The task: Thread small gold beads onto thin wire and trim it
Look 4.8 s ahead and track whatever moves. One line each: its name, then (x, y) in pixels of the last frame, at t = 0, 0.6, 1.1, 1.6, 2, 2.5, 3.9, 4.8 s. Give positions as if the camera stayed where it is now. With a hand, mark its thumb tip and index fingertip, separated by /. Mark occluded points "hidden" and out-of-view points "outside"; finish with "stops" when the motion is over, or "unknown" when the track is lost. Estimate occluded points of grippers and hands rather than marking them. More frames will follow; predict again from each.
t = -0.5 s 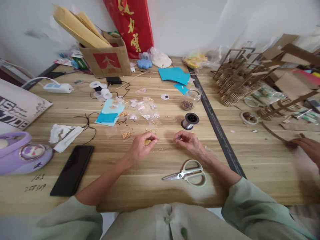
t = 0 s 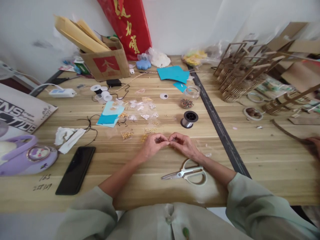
left hand: (170, 143)/(168, 143) (166, 142)/(165, 143) (166, 141)/(169, 136) (168, 143)/(166, 145) (162, 136)/(163, 135) (168, 145)/(170, 141) (167, 143)/(168, 144) (168, 144)/(166, 144)
right hand: (169, 143)/(170, 143) (171, 141)/(172, 142) (171, 143)/(170, 143) (170, 143)/(171, 144) (176, 136)/(177, 137) (172, 141)/(172, 142) (169, 142)/(170, 144) (183, 136)/(182, 136)

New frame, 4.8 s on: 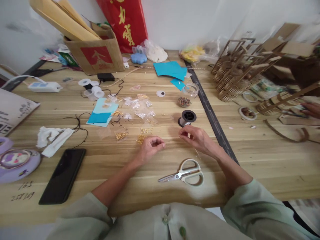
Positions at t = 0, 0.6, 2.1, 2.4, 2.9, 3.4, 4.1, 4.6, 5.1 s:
thin wire strand with gold beads: (170, 141) (169, 149) (168, 147) (167, 146) (166, 143) (166, 140) (170, 145) (173, 145) (174, 146)
left hand: (166, 145)/(164, 146) (165, 151)/(167, 153) (164, 151)/(165, 151) (164, 150)/(165, 151) (164, 149)/(164, 150) (167, 146)/(166, 146) stops
right hand: (182, 137)/(180, 137) (183, 149)/(183, 152) (172, 146)/(171, 147) (172, 143)/(173, 144) (173, 138)/(170, 138) (168, 138)/(167, 138) (183, 150)/(180, 150) unknown

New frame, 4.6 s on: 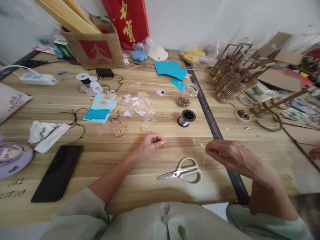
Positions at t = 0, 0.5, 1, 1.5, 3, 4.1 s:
thin wire strand with gold beads: (173, 143) (175, 144) (172, 141) (169, 141) (174, 141) (185, 136)
left hand: (167, 144)/(164, 143) (167, 143)/(165, 144) (165, 143)/(162, 143) (164, 144)/(163, 145) (153, 127)/(152, 131) (153, 127)/(152, 131)

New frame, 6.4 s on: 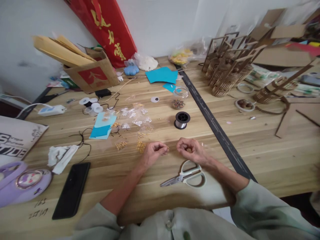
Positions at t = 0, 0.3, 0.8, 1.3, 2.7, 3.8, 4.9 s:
left hand: (169, 149)/(168, 150) (170, 149)/(169, 150) (171, 149)/(169, 149) (170, 149)/(169, 149) (174, 154)/(171, 153) (168, 148)/(168, 147) (168, 148)/(168, 147)

